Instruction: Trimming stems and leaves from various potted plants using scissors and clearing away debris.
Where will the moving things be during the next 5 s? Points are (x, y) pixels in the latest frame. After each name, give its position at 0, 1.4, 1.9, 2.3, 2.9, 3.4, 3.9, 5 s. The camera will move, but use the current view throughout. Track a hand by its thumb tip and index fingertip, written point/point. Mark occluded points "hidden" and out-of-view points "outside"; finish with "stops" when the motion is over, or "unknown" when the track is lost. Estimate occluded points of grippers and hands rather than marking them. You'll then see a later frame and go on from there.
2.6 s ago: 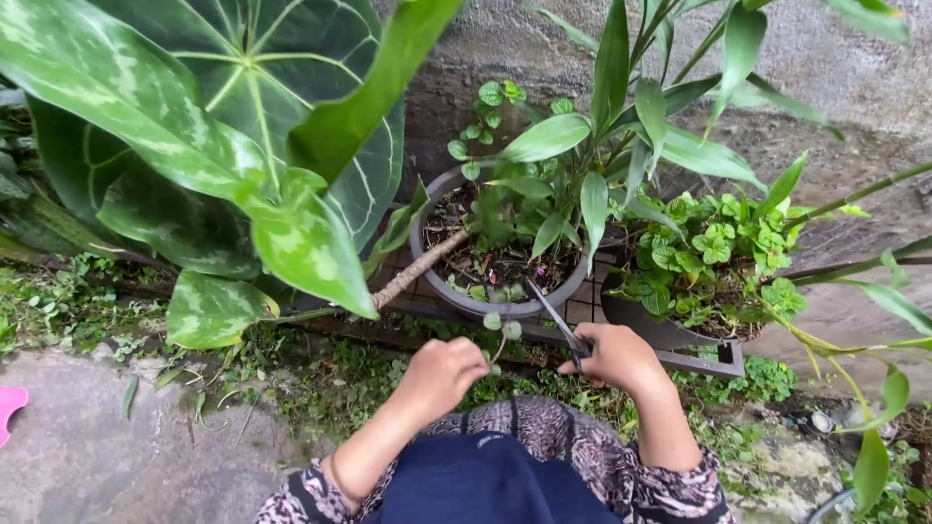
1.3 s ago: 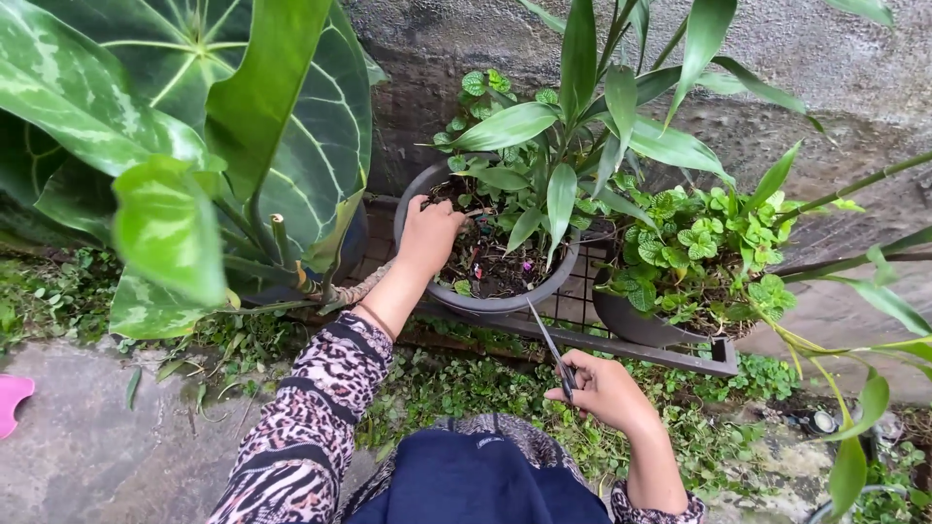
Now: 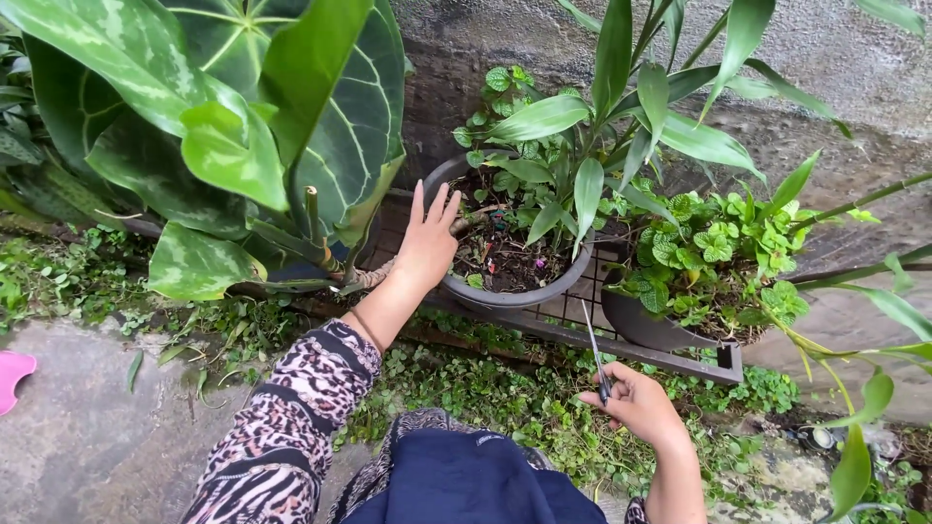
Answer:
black-handled scissors: (599, 364) (595, 373) (590, 378) (584, 392) (562, 321) (526, 254) (515, 246) (510, 249)
thin weed stem with sparse leaves: hidden hidden hidden hidden (497, 134) (481, 119) (446, 120) (415, 129)
left hand: (440, 254)/(434, 262) (432, 202)/(435, 208) (485, 258)/(482, 255) (478, 191)/(469, 184) (479, 183)/(483, 186) (482, 197)/(476, 198) (475, 187)/(462, 186) (465, 178)/(446, 176)
right hand: (581, 399)/(590, 393) (581, 407)/(588, 401) (579, 411)/(585, 404) (568, 434)/(578, 415) (544, 373)/(575, 359) (522, 297)/(544, 270) (514, 281)/(538, 264) (514, 290)/(528, 276)

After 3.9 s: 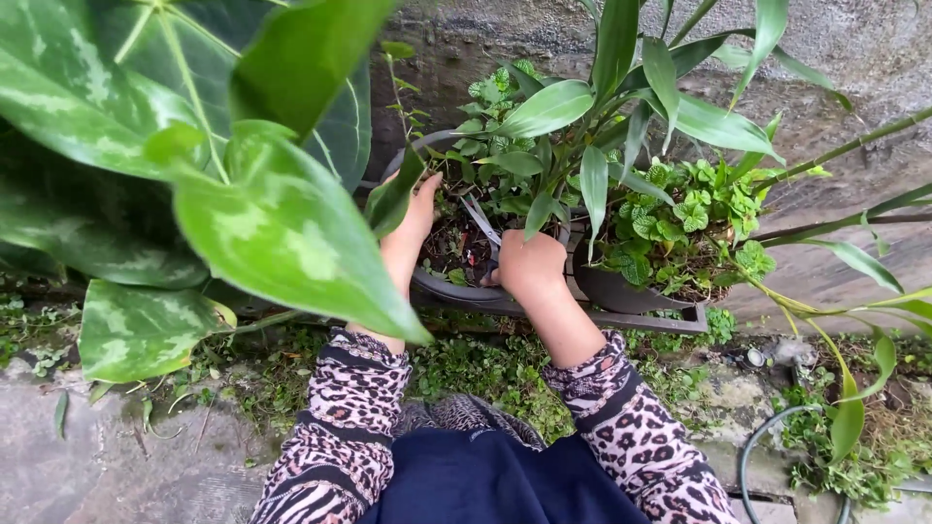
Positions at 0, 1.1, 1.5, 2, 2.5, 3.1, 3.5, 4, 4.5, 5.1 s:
black-handled scissors: (494, 239) (490, 243) (585, 321) (536, 306) (460, 257) (493, 267) (522, 284) (491, 258) (484, 249) (504, 263)
thin weed stem with sparse leaves: (403, 109) (382, 130) (606, 360) hidden hidden hidden hidden hidden hidden hidden
left hand: (444, 180)/(429, 180) (446, 181)/(420, 178) (489, 377)/(491, 383) (485, 389)/(494, 338) (446, 406)/(438, 376) (443, 411)/(436, 380) (436, 412)/(431, 381) (430, 421)/(422, 391) stops
right hand: (497, 275)/(519, 256) (499, 286)/(511, 269) (586, 363)/(588, 350) (547, 344)/(548, 321) (485, 283)/(502, 277) (505, 283)/(531, 276) (535, 302)/(542, 305) (503, 269)/(505, 262) (490, 260)/(499, 252) (514, 278)/(515, 276)

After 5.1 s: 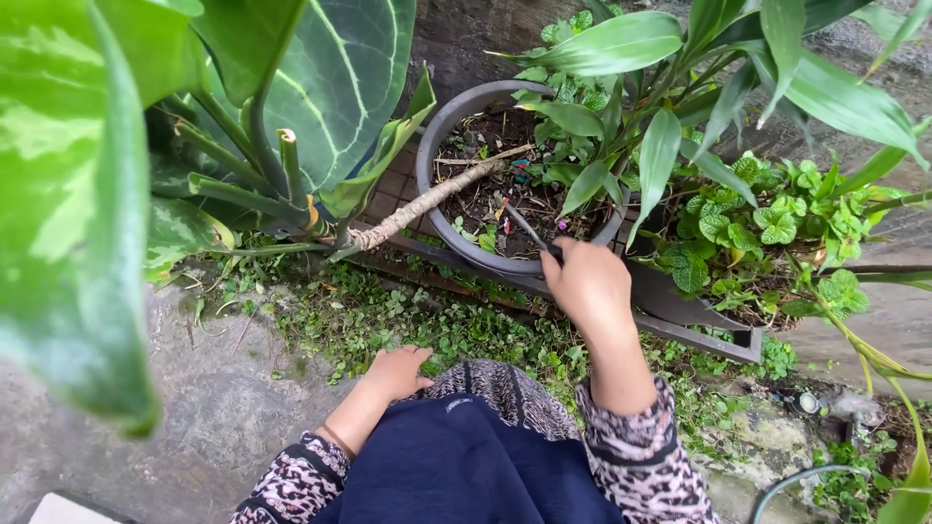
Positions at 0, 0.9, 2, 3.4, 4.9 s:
black-handled scissors: (537, 239) (565, 248) (559, 255) (556, 253) (544, 263)
right hand: (544, 257)/(547, 256) (570, 275)/(569, 272) (561, 278)/(560, 273) (559, 278)/(558, 272) (573, 284)/(567, 260)

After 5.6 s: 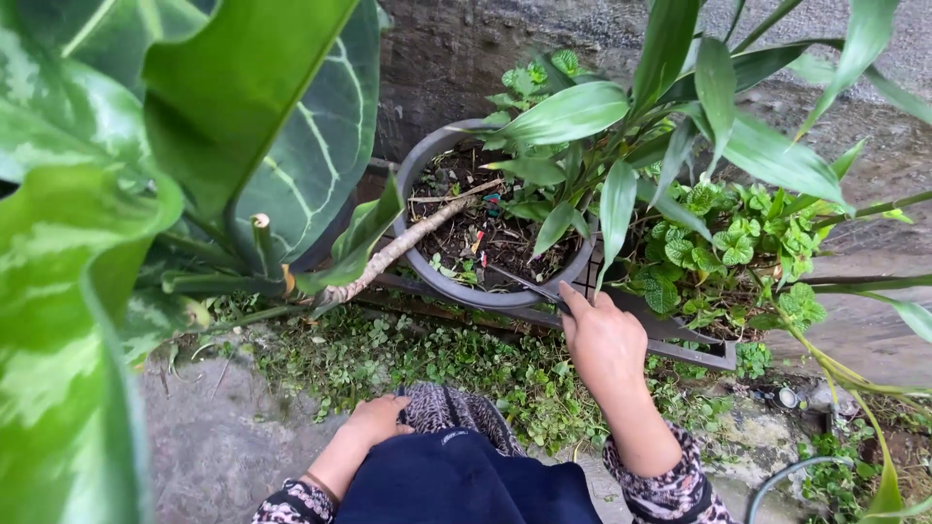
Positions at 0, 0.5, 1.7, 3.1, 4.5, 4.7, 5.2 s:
black-handled scissors: (540, 291) (554, 320) (585, 334) (604, 260) (617, 256) (627, 271) (632, 344)
left hand: (412, 430)/(410, 397) (455, 412)/(457, 381) (519, 400)/(519, 373) (461, 287)/(460, 280) (504, 319)/(507, 321) (497, 221)/(499, 210) (516, 176)/(490, 148)
right hand: (566, 310)/(564, 282) (579, 337)/(558, 309) (571, 366)/(573, 337) (564, 279)/(584, 260) (615, 294)/(613, 277) (624, 316)/(621, 295) (615, 393)/(615, 369)

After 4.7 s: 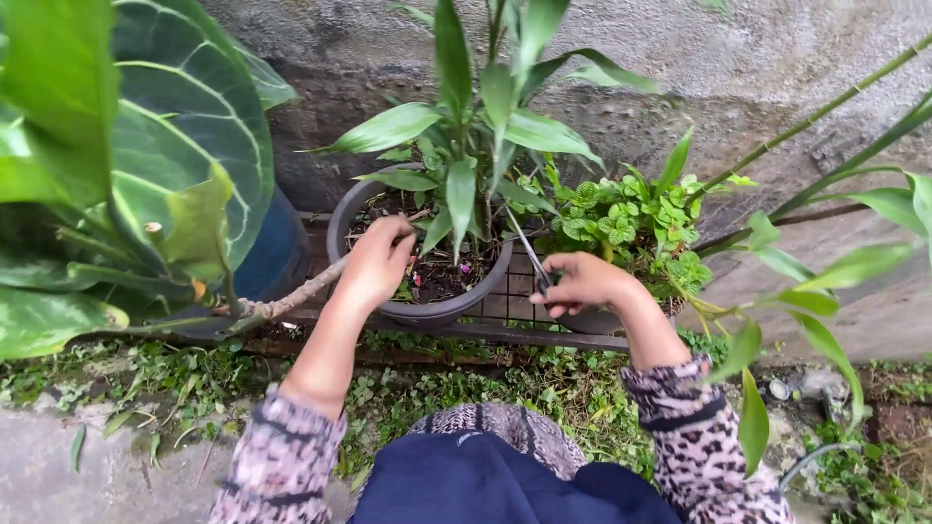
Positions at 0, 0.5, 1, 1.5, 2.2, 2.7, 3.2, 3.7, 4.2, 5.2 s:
black-handled scissors: (536, 263) (555, 329) (527, 349) (490, 350) (474, 351) (523, 370) (523, 376) (531, 382) (486, 364) (567, 437)
bunch of leafy green weeds: hidden (441, 152) (442, 144) (445, 146) (437, 144) (444, 131) (451, 136) (445, 130) (401, 173) (512, 427)
left hand: (409, 235)/(413, 228) (437, 203)/(414, 184) (446, 195)/(433, 185) (425, 184)/(434, 192) (431, 192)/(424, 198) (471, 167)/(465, 174) (450, 158)/(447, 165) (448, 156)/(448, 162) (426, 245)/(431, 253) (453, 196)/(422, 175)
right hand: (538, 302)/(538, 287) (546, 377)/(546, 356) (525, 394)/(521, 374) (486, 397)/(484, 377) (472, 398)/(469, 380) (511, 415)/(510, 394) (512, 419)/(512, 402) (521, 424)/(518, 404) (478, 407)/(474, 386) (552, 473)/(562, 465)

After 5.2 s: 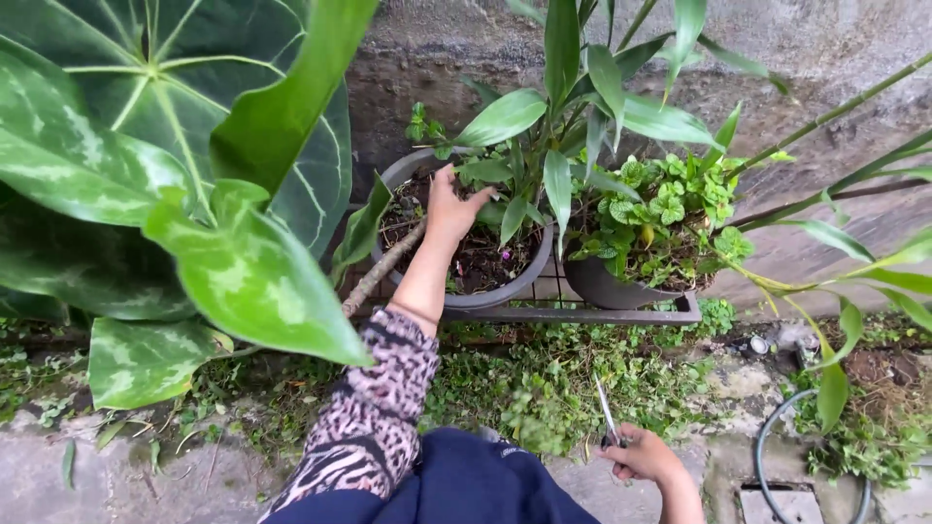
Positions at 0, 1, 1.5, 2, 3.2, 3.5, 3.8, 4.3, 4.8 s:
black-handled scissors: (607, 418) (611, 407) (588, 401) (593, 418) (604, 412) (612, 402) (609, 401) (607, 392) (608, 401)
small leafy weed clump: (427, 128) (446, 111) hidden hidden hidden hidden hidden hidden hidden
trailing leafy weed sprig: hidden hidden hidden hidden (589, 170) (568, 179) (574, 181) (638, 260) (609, 304)
left hand: (492, 187)/(453, 166) (446, 174)/(462, 171) (483, 246)/(488, 191) (461, 213)/(477, 193) (566, 227)/(560, 149) (535, 200)/(533, 187) (522, 205)/(538, 206) (579, 299)/(597, 302) (576, 286)/(578, 290)
right hand: (597, 454)/(603, 445) (605, 443)/(607, 436) (584, 438)/(585, 428) (587, 455)/(589, 445) (599, 448)/(602, 437) (607, 435)/(608, 424) (606, 433)/(606, 423) (604, 425)/(608, 419) (607, 435)/(607, 423)

